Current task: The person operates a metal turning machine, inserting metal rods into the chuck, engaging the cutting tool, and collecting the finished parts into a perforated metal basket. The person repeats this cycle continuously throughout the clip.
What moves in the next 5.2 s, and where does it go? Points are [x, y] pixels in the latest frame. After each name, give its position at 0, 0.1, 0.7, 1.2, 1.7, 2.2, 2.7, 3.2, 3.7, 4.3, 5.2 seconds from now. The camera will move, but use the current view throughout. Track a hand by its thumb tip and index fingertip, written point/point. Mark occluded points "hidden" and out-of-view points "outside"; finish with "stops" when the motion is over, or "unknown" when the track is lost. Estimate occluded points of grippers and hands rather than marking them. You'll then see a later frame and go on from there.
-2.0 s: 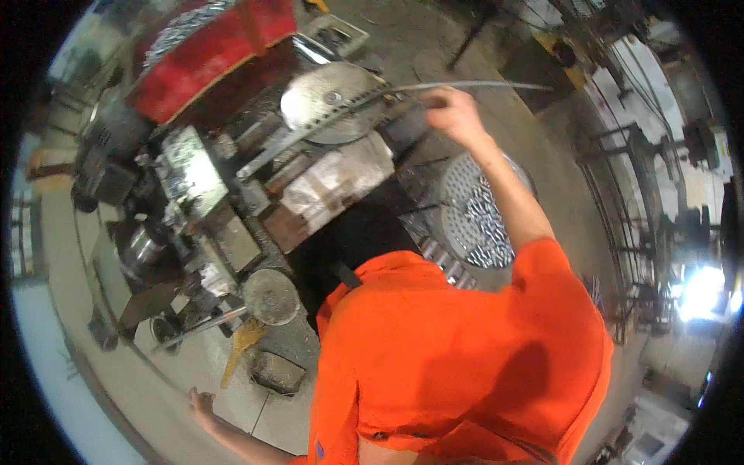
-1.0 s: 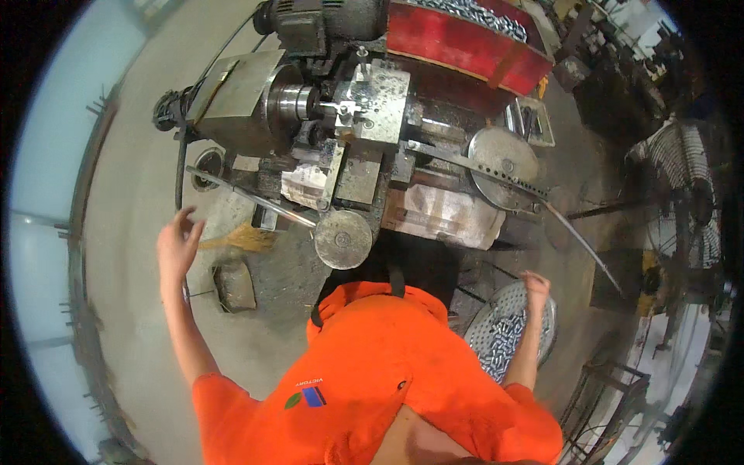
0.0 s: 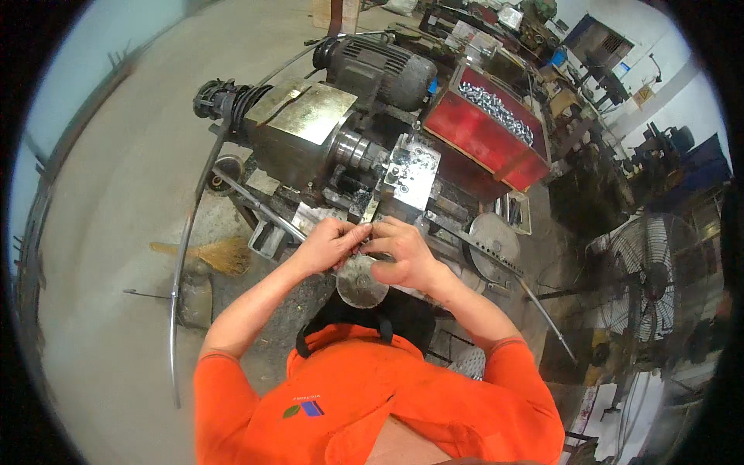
long curved steel lever: [181, 262] [181, 262] [181, 262] [166, 196] [155, 207] stops
straight steel lever with small disc: [265, 210] [265, 210] [265, 210] [265, 210] [265, 210] [265, 210] [276, 228] [279, 223] stops
steel lever with large disc: [546, 317] [546, 317] [546, 317] [546, 317] [546, 317] [554, 326] [493, 327] [477, 324] [545, 317] stops
steel tool carriage block: [412, 174] [412, 174] [412, 174] [412, 174] [412, 174] [412, 174] [406, 171] [386, 167] [406, 174] [416, 170] [416, 170]
short metal rod: [363, 241] [357, 237] [363, 159] [372, 161] [372, 163] [369, 161] [369, 161] [369, 161] [369, 161] [369, 161] [355, 154]
left hand: [368, 227]/[354, 253] [362, 219]/[349, 245] [160, 256]/[155, 243] [128, 259]/[126, 258] [210, 230]/[206, 227] [245, 232]/[240, 221] [239, 188]/[239, 192] [243, 187]/[241, 194] [231, 185]/[241, 199] [267, 249]/[255, 242] [150, 240]/[137, 243]
right hand: [379, 265]/[366, 251] [374, 260]/[360, 245] [370, 170]/[364, 163] [372, 169]/[374, 166] [382, 199]/[376, 179] [527, 305]/[537, 289] [483, 364]/[491, 362] [459, 363]/[459, 361] [535, 314]/[552, 303] [480, 325]/[486, 314] [355, 167]/[358, 161]

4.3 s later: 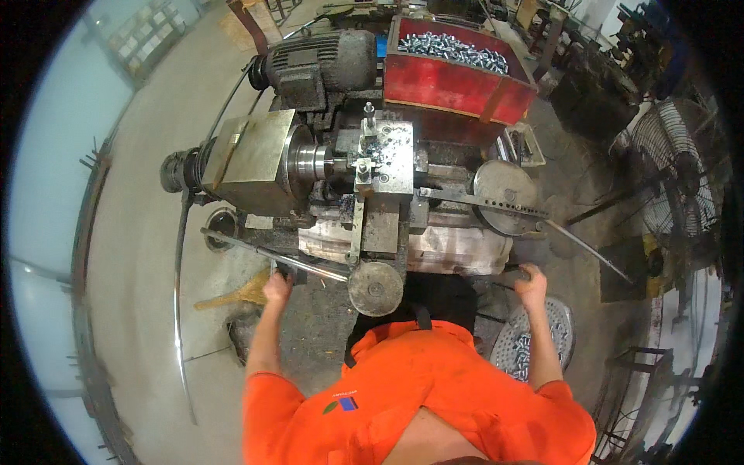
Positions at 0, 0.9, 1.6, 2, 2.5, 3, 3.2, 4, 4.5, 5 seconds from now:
long curved steel lever: [178, 285] [174, 289] [202, 283] [184, 266] [188, 257] [203, 316] [203, 316] [203, 316] [205, 271] [170, 278]
short metal rod: [339, 164] [321, 163] [398, 71] hidden hidden hidden hidden hidden hidden hidden
short metal rod: hidden hidden hidden hidden hidden [474, 233] [391, 228] [348, 149] [367, 152] [366, 151]
left hand: [291, 276]/[278, 274] [182, 316]/[172, 323] [215, 314]/[210, 313] [198, 304]/[197, 300] [200, 293]/[202, 298] [330, 249]/[315, 235] [396, 248]/[382, 250] [189, 322]/[178, 312] [219, 341]/[214, 341] [169, 302]/[163, 295]
right hand: [520, 280]/[524, 266] [326, 177]/[328, 168] [398, 96]/[398, 81] [547, 222]/[548, 205] [530, 329]/[532, 326] [484, 269]/[476, 251] [410, 276]/[394, 257] [348, 171]/[347, 163] [352, 171]/[344, 165] [366, 166]/[353, 153]

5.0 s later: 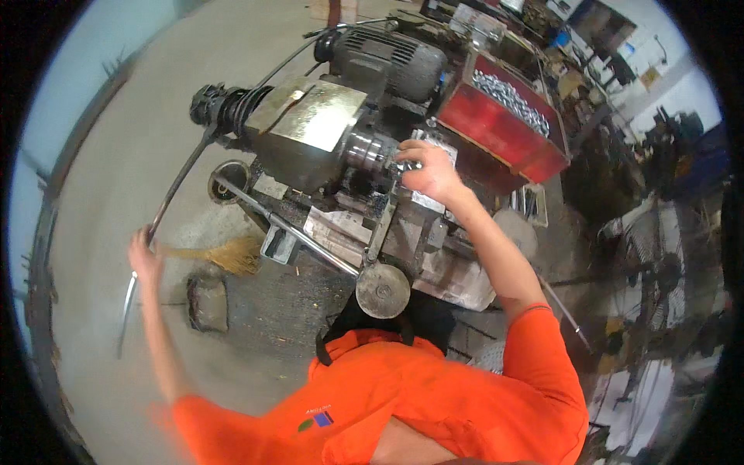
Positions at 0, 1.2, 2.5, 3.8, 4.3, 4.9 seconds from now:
long curved steel lever: [162, 215] [164, 232] [164, 232] [188, 249] [179, 199] [184, 196]
steel lever with large disc: [563, 309] [503, 323] [568, 306] stops
short metal rod: [396, 159] [365, 158] [365, 158] [429, 119] hidden hidden
left hand: [150, 240]/[147, 231] [256, 199]/[256, 204] [285, 242]/[276, 249] [197, 283]/[192, 287] [186, 234]/[187, 231] [186, 234]/[183, 236]
right hand: [411, 175]/[401, 159] [485, 358]/[489, 355] [491, 321]/[497, 310] [444, 143]/[447, 133] [534, 333]/[538, 328] [477, 366]/[479, 365]

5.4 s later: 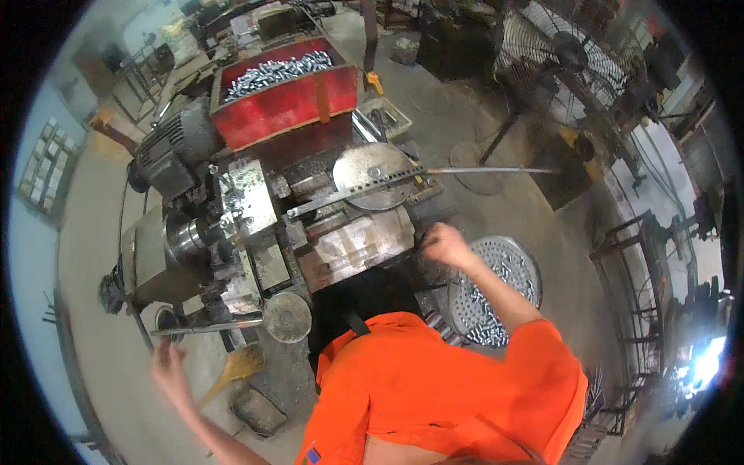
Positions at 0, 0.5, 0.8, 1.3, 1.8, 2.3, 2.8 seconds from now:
long curved steel lever: [151, 346] [151, 346] [151, 346] [151, 346] [163, 388] [148, 378] [148, 378]
short metal rod: [425, 242] [292, 268] [280, 257] [242, 201] [265, 189] [252, 200] [238, 212]
left hand: [172, 347]/[169, 340] [271, 281]/[280, 287] [248, 279]/[254, 293] [180, 401]/[170, 396] [181, 429]/[180, 428] [186, 361]/[181, 360] [220, 338]/[211, 332]
right hand: [429, 253]/[428, 248] [298, 302]/[286, 297] [277, 298]/[262, 291] [229, 223]/[225, 221] [230, 227]/[227, 224] [244, 233]/[226, 227] [469, 171]/[466, 150]

